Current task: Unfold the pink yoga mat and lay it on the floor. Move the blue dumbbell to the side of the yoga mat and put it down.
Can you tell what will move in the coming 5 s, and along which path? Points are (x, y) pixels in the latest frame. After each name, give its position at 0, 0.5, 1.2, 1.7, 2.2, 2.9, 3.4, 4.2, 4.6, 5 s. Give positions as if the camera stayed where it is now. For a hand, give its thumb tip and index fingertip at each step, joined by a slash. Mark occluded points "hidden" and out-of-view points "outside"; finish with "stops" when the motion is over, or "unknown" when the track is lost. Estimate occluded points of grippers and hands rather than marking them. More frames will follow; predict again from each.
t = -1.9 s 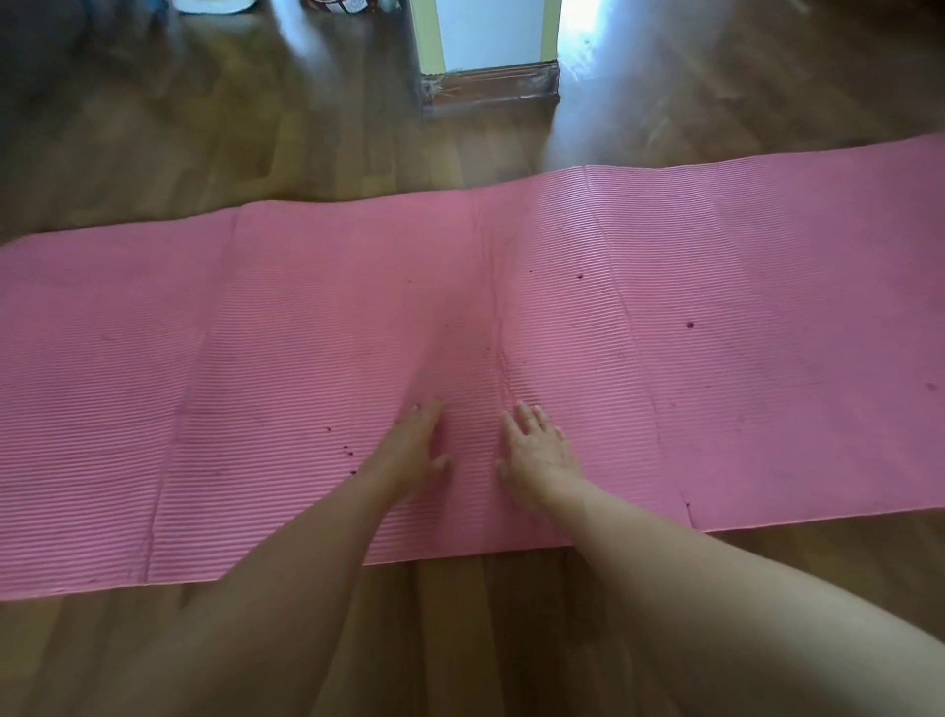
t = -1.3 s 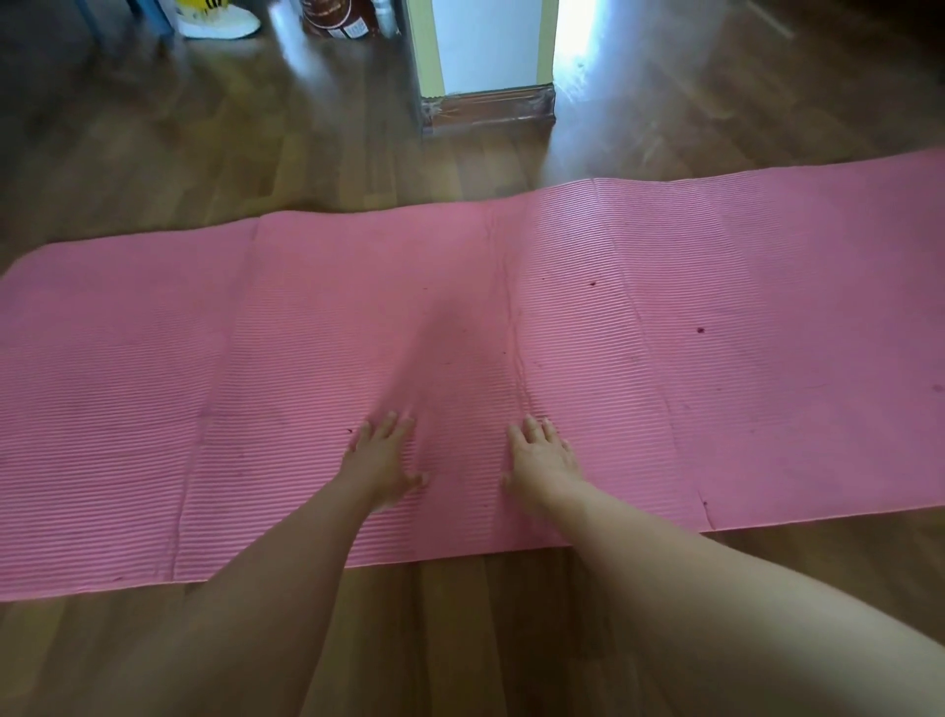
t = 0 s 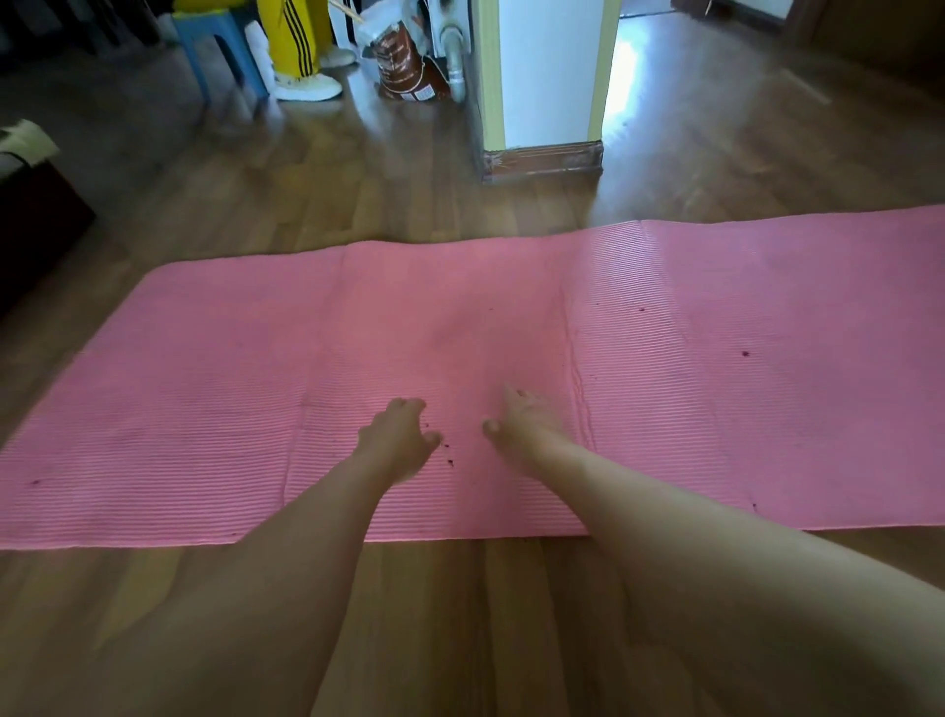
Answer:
left hand: (441, 430)/(420, 398) (445, 330)/(426, 298) outside unknown
right hand: (487, 414)/(503, 390) (477, 299)/(498, 275) outside unknown

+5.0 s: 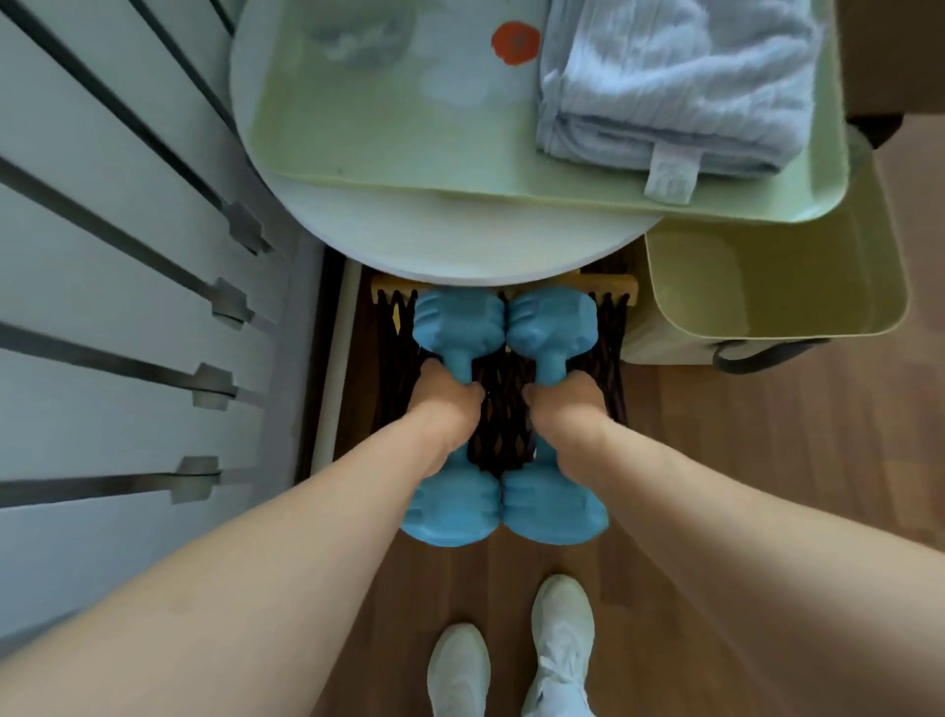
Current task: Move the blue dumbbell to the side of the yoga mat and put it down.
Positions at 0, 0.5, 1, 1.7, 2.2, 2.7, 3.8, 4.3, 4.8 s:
blue dumbbell: (455, 414) (658, 590) hidden hidden hidden hidden outside outside outside
blue dumbbell: (552, 414) outside hidden hidden hidden hidden outside outside outside
left hand: (473, 383)/(456, 373) (745, 499)/(692, 448) unknown
right hand: (527, 390)/(532, 391) (902, 558)/outside unknown

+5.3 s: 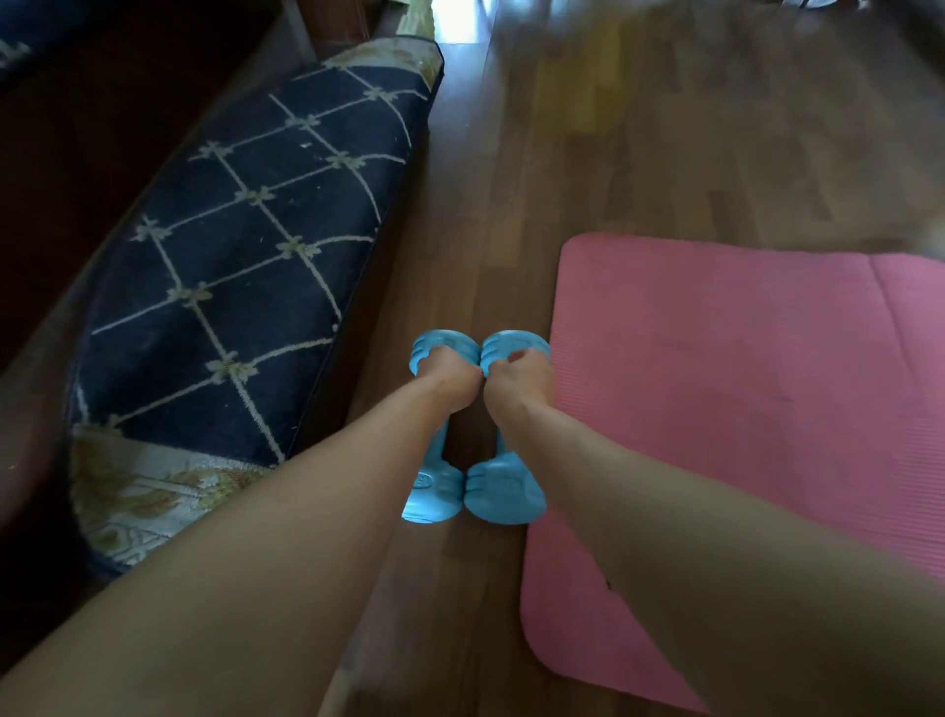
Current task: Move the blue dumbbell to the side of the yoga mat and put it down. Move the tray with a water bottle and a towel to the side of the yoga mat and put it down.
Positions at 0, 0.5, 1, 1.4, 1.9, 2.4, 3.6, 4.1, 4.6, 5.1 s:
left hand: (473, 364)/(448, 360) (480, 306)/(470, 319) outside unknown
right hand: (502, 358)/(503, 362) (511, 320)/(501, 316) outside unknown

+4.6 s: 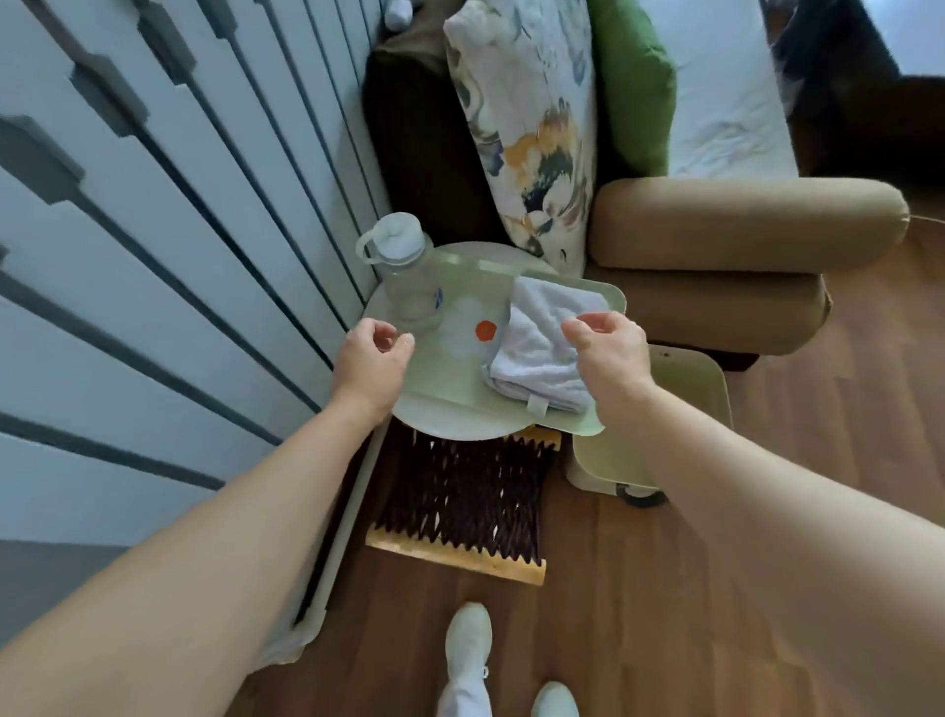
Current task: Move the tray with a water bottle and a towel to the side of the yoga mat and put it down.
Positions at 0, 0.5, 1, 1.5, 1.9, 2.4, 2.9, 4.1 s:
green tray with water bottle and towel: (492, 334) (492, 335) (492, 339) (497, 334) (516, 387) (477, 588) hidden hidden
left hand: (409, 330)/(399, 331) (424, 325)/(376, 308) (440, 318)/(404, 310) (438, 313)/(390, 299) (433, 380)/(361, 381) (292, 668)/(149, 654) unknown
right hand: (571, 308)/(573, 313) (561, 341)/(591, 340) (563, 342)/(596, 344) (580, 338)/(616, 335) (638, 378)/(680, 370) (667, 534)/(716, 493) unknown

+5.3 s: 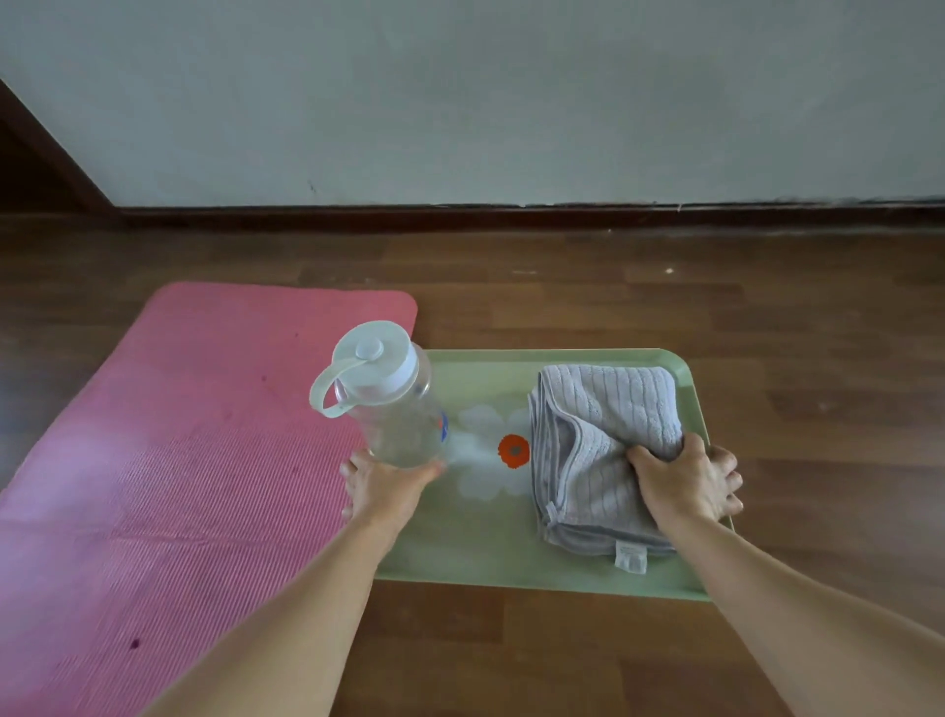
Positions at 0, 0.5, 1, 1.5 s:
green tray with water bottle and towel: (529, 463) (518, 472) (510, 466) (509, 468)
left hand: (453, 455)/(368, 453) (449, 467)/(395, 458) (443, 472)/(394, 452) (364, 516)/(350, 485)
right hand: (635, 449)/(667, 454) (608, 465)/(634, 467) (598, 462)/(618, 448) (503, 448)/(501, 428)

